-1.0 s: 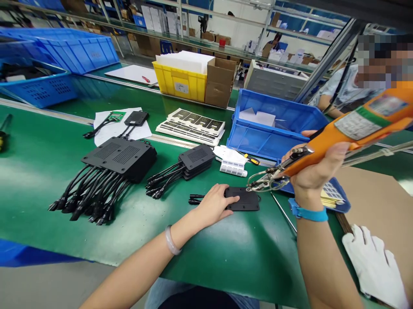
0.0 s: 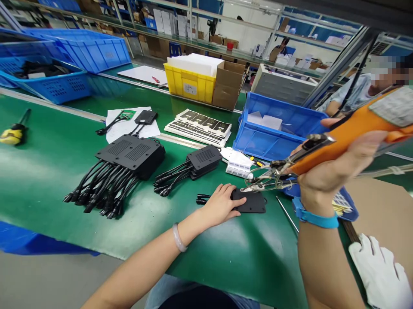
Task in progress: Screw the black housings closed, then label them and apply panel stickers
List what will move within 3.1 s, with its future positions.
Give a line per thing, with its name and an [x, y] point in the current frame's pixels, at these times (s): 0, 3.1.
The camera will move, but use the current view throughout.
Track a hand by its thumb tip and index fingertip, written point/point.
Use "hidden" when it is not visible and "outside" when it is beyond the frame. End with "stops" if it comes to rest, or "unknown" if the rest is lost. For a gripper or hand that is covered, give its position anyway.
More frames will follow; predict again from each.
right hand: [386, 133]/[329, 129] [396, 130]/[341, 103]

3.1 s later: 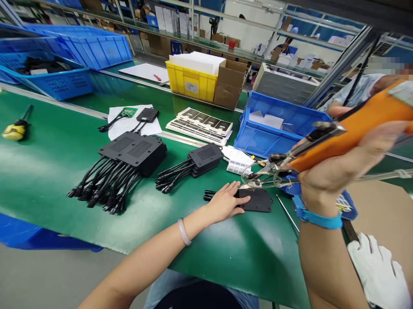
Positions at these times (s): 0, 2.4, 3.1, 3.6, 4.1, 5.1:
orange electric screwdriver: [358, 124] [372, 118] [338, 105] stops
black housing with cables: [252, 200] [244, 208] [244, 207] [243, 207] [243, 211] [244, 211]
red-handled long screwdriver: [290, 218] [290, 218] [311, 220] [339, 224] [281, 183] [270, 180]
left hand: [244, 213]/[250, 198] [233, 219]/[241, 202] [237, 223]/[249, 193] [243, 223]/[244, 196] [243, 228]/[244, 201] [243, 228]/[244, 199]
right hand: [397, 128]/[344, 101] [398, 111]/[352, 105] unknown

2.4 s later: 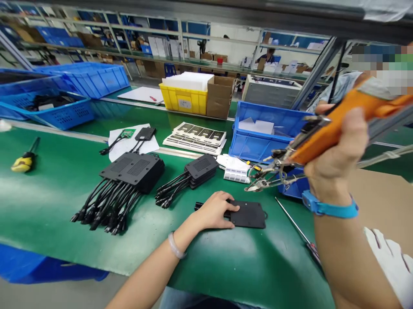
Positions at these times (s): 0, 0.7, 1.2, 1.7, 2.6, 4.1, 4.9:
orange electric screwdriver: [339, 120] [312, 110] stops
black housing with cables: [244, 215] [244, 214] [243, 214] [244, 218] [244, 218] [241, 206] [238, 201]
red-handled long screwdriver: [306, 240] [329, 231] [350, 223] [276, 179] [261, 178] [371, 255] [320, 243]
left hand: [234, 228]/[240, 209] [238, 232]/[247, 199] [245, 231]/[243, 203] [244, 236]/[244, 207] [245, 235]/[243, 206] [236, 214]/[242, 214] [234, 206]/[236, 196]

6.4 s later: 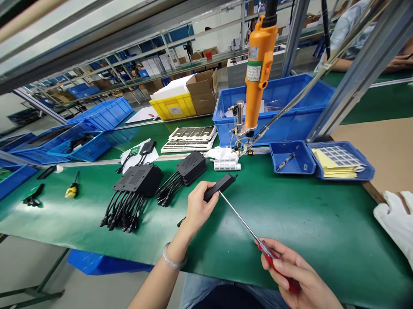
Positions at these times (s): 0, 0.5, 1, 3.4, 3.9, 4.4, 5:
black housing with cables: [219, 187] [220, 188] [224, 196] [140, 209] [139, 218] [164, 210] [203, 203]
red-handled long screwdriver: [260, 244] [266, 241] [296, 222] hidden [297, 213] stops
left hand: [216, 192]/[216, 188] [217, 190]/[215, 187] [218, 192]/[218, 190] [138, 204]/[143, 196] [153, 211]/[150, 203] [171, 206]/[172, 197] [196, 194]/[199, 195]
right hand: [271, 255]/[258, 241] [276, 256]/[269, 242] [304, 236]/[300, 219] unknown

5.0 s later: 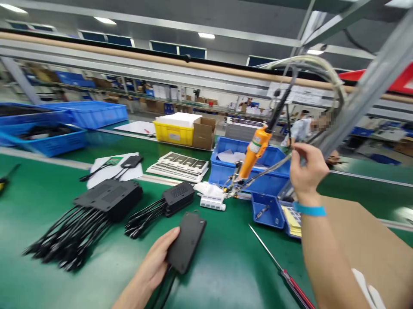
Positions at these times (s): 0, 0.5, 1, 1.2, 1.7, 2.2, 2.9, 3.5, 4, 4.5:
orange electric screwdriver: [256, 149] [256, 149] [259, 154] [258, 159] [246, 166] [241, 171] [265, 151] [243, 142] stops
black housing with cables: [187, 242] [211, 255] [220, 235] [226, 231] [227, 231] [227, 232] [181, 192] [186, 207] [188, 219] [197, 252]
small stack of black housings with cables: [178, 197] [178, 197] [178, 197] [178, 197] [178, 197] [178, 197] [178, 197] [186, 221] [186, 238] [194, 277]
left hand: [184, 230]/[184, 231] [216, 237]/[216, 237] [212, 257]/[216, 228] [219, 250]/[221, 229] [220, 249]/[221, 229] [220, 249]/[221, 229] [178, 207]/[176, 190] [176, 233]/[185, 198] [174, 252]/[186, 214] outside/[186, 236]
right hand: [289, 153]/[296, 149] [254, 179]/[258, 169] [253, 157]/[246, 155] [261, 159]/[246, 160] [251, 167]/[238, 169] [246, 174]/[238, 176] [272, 157]/[273, 149] [235, 240]/[235, 224] [187, 253]/[197, 213] [200, 307]/[218, 248]

